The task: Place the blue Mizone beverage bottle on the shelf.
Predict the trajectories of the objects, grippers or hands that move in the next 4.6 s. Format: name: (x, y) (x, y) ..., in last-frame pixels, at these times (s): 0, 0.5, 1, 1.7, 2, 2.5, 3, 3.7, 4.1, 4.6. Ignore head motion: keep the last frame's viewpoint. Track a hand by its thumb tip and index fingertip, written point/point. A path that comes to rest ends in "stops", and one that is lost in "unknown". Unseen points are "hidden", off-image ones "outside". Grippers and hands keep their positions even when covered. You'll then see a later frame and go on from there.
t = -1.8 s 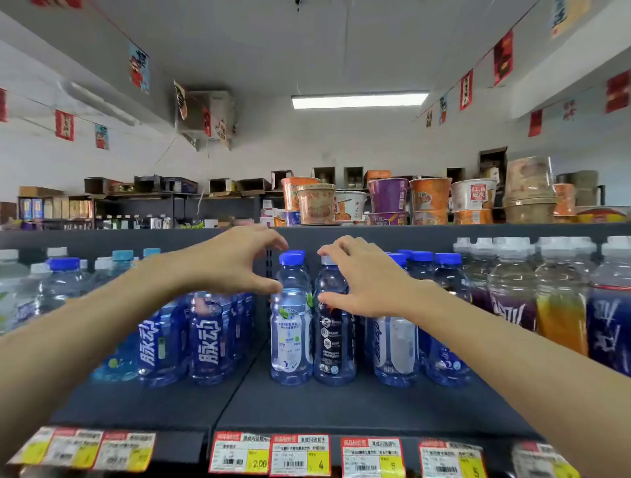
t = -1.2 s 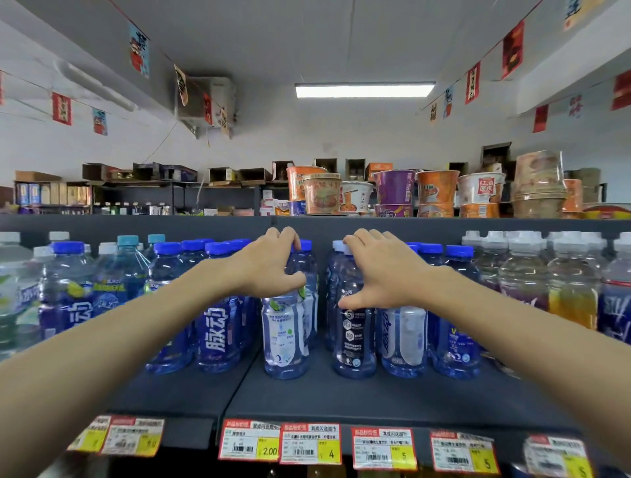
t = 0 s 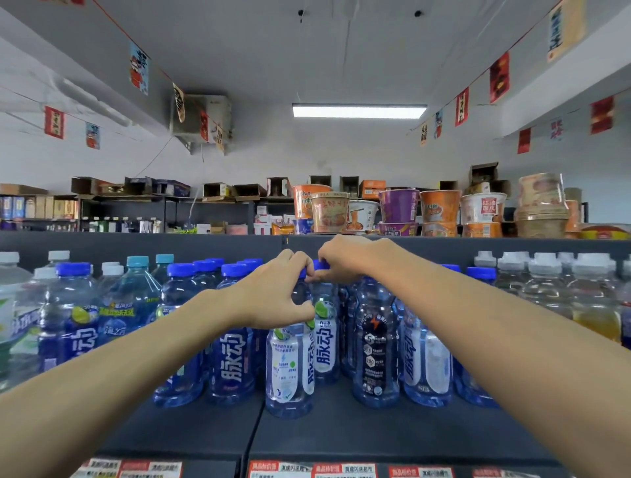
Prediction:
lime Mizone bottle with white label: (290, 350) (292, 347) (298, 347) (302, 356) (302, 355) (309, 359) stops
lime Mizone bottle with white label: (323, 330) (324, 330) (325, 327) (330, 328) (330, 330) hidden hidden hidden hidden (335, 339)
Mizone bottle with black label and pale cap: (376, 340) (376, 340) (376, 340) (376, 340) (376, 340) (376, 340) (376, 340) (376, 340) (379, 343) (437, 360)
left hand: (312, 305)/(312, 280) (312, 337)/(316, 271) (310, 336)/(320, 258) (307, 334)/(320, 264) (316, 360)/(317, 263) (322, 359)/(322, 262) (322, 360)/(320, 264) (321, 361)/(323, 263) (333, 267)/(317, 216) (368, 261)/(365, 239)
right hand: (309, 279)/(336, 271) (316, 303)/(318, 268) (317, 300)/(321, 265) (315, 271)/(328, 268) (314, 270)/(327, 274) (322, 272)/(325, 276) (321, 271)/(329, 276) (319, 275)/(319, 275) (357, 282)/(363, 275) (397, 281)/(393, 283)

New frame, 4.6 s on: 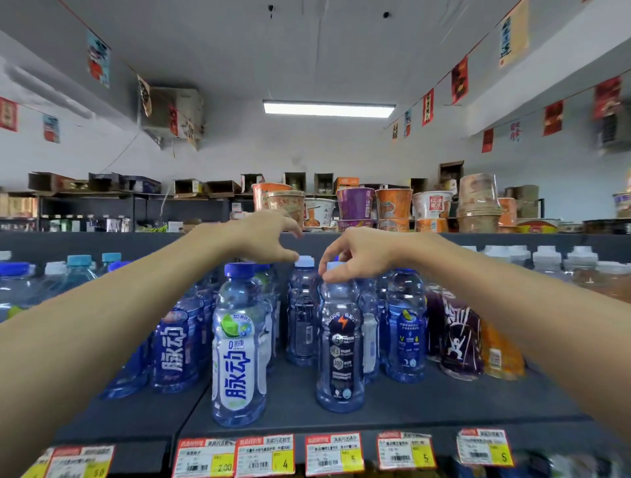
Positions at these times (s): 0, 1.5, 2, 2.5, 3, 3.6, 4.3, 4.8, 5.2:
Mizone bottle with black label and pale cap: (340, 340) (349, 338) (348, 337) (337, 338) (308, 341) (305, 344) (310, 350) stops
Mizone bottle with black label and pale cap: (304, 313) (299, 327) (299, 325) (299, 320) stops
peach Mizone bottle with white label: (368, 325) (368, 325) (368, 325) (368, 325) (368, 325) (368, 325) (368, 325) (356, 323) (388, 334)
left hand: (300, 256)/(301, 235) (309, 293)/(318, 267) (308, 303)/(313, 263) (297, 252)/(297, 245) (279, 270)/(278, 278) (268, 258)/(258, 283) (313, 271)/(314, 251) (337, 287)/(325, 257) (372, 258)/(366, 248)
right hand: (322, 274)/(320, 275) (327, 273)/(324, 273) (327, 275)/(323, 267) (331, 297)/(316, 265) (300, 319)/(300, 262) (291, 324)/(298, 267) (341, 279)/(345, 245) (345, 268)/(350, 268) (384, 272)/(380, 269)

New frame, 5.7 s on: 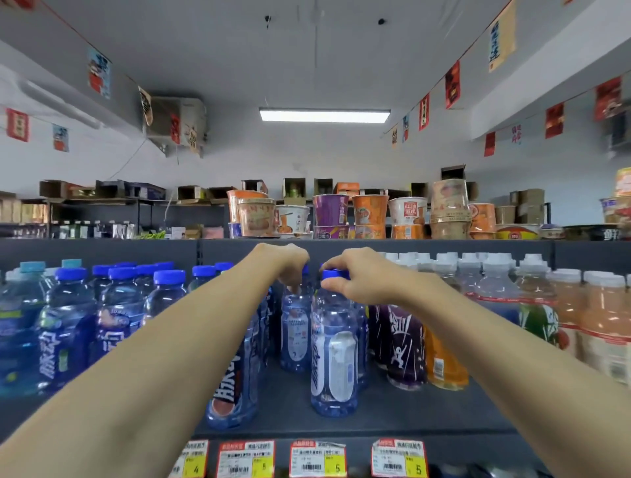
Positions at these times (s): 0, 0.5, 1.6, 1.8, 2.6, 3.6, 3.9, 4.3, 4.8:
peach Mizone bottle with white label: (334, 345) (336, 344) (333, 345) (332, 345) (296, 346) (296, 357) stops
lemon Mizone bottle with dark blue label: (362, 335) (362, 335) (362, 335) (362, 335) (362, 335) (348, 329) (352, 331) (377, 340) (375, 341)
left hand: (299, 295)/(300, 275) (316, 277)/(288, 272) (299, 304)/(298, 264) (302, 281)/(297, 247) (274, 278)/(274, 287) (322, 287)/(319, 274) (315, 269)/(320, 273) (342, 272)/(342, 251) (339, 277)/(346, 271)
right hand: (322, 280)/(320, 272) (322, 279)/(320, 280) (327, 278)/(312, 265) (313, 297)/(313, 268) (292, 311)/(284, 267) (346, 286)/(342, 264) (343, 276)/(343, 273) (364, 278)/(370, 274) (361, 279)/(368, 272)

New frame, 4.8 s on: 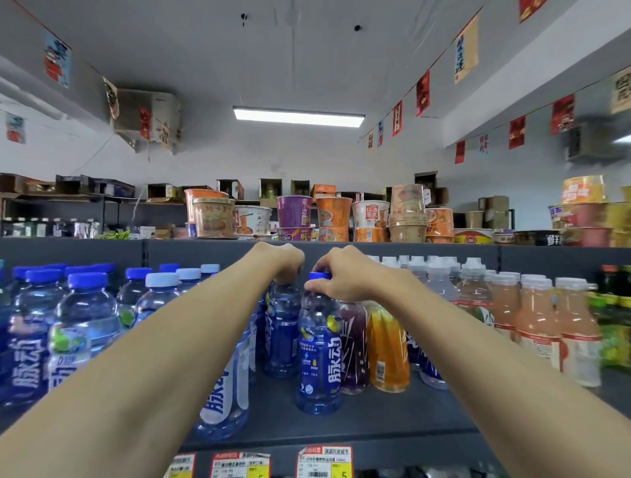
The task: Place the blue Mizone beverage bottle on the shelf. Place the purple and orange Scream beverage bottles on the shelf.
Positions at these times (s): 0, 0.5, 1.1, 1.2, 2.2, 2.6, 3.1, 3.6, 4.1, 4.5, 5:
lemon Mizone bottle with dark blue label: (319, 345) (320, 346) (320, 345) (320, 344) (298, 349) (289, 352) (285, 354) (289, 361) stops
orange Scream bottle: (388, 333) (388, 333) (388, 333) (388, 333) (388, 333) (388, 333) (388, 333) (388, 333) (391, 329) (398, 331) (413, 334)
left hand: (286, 280)/(295, 274) (304, 273)/(277, 274) (294, 287)/(276, 274) (294, 286)/(278, 274) (272, 270)/(261, 286) (267, 268)/(256, 288) (283, 264)/(289, 264) (318, 261)/(311, 264) (367, 306)/(356, 251) (374, 316)/(358, 255) (384, 315)/(363, 257)
right hand: (303, 282)/(313, 275) (303, 281)/(314, 274) (304, 281)/(312, 275) (303, 282)/(312, 274) (276, 319)/(295, 279) (278, 332)/(287, 278) (276, 335)/(291, 276) (384, 274)/(380, 248) (372, 300)/(386, 253) (379, 300)/(390, 252) (393, 300)/(407, 250)

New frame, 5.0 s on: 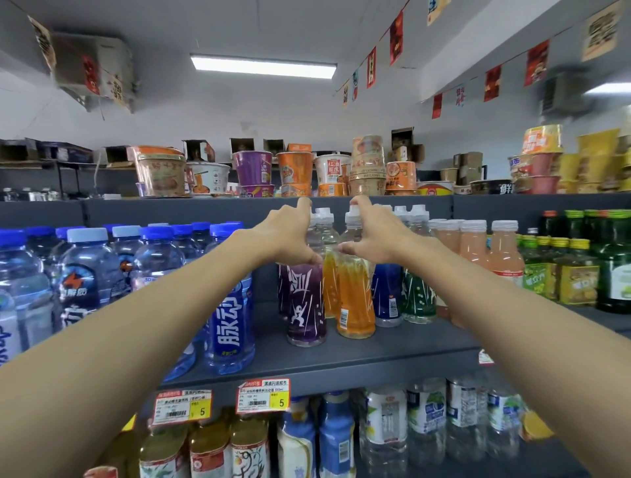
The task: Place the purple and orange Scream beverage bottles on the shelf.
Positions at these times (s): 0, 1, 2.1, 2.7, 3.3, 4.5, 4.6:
purple Scream bottle: (305, 284) (323, 280) (324, 279) (325, 279) (324, 278) (295, 288) (295, 287)
purple Scream bottle: (286, 281) (295, 272) (287, 276) (285, 277) (287, 276) hidden hidden
left hand: (326, 262)/(307, 207) (303, 238)/(307, 208) (301, 227)/(275, 221) (305, 229)/(280, 226) (306, 231)/(282, 218) (298, 237)/(299, 203) (297, 237)/(300, 202)
right hand: (336, 248)/(352, 199) (310, 233)/(312, 202) (308, 246)/(314, 199) (308, 245)/(314, 199) (307, 247)/(313, 201) (278, 291)/(296, 261) (279, 291)/(296, 262)

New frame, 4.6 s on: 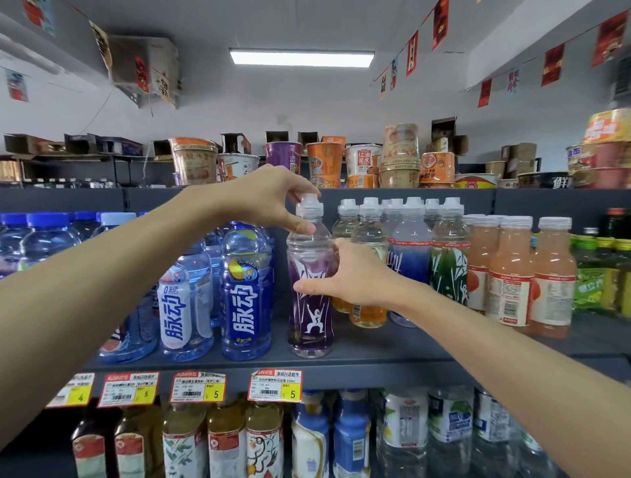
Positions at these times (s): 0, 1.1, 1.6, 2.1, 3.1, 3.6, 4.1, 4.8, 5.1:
orange Scream bottle: (369, 265) (384, 272) (386, 274) (387, 272) (387, 272) (385, 274) (365, 276) (369, 278) (370, 278)
orange Scream bottle: (345, 257) (345, 257) (351, 262) (352, 265) (356, 267) (354, 265) hidden hidden hidden
left hand: (315, 227)/(321, 191) (361, 193)/(348, 195) (352, 218)/(361, 203) (369, 211)/(351, 208) (369, 224)/(350, 210) (369, 188)/(348, 198) (339, 182)/(338, 194) (335, 217)/(333, 204) (337, 219)/(335, 206)
right hand: (294, 282)/(316, 253) (371, 209)/(399, 218) (372, 209)/(395, 211) (372, 209)/(396, 214) (374, 209)/(398, 214) (368, 214)/(378, 197) (342, 250)/(362, 194) (351, 267)/(373, 193) (351, 268)/(375, 194)

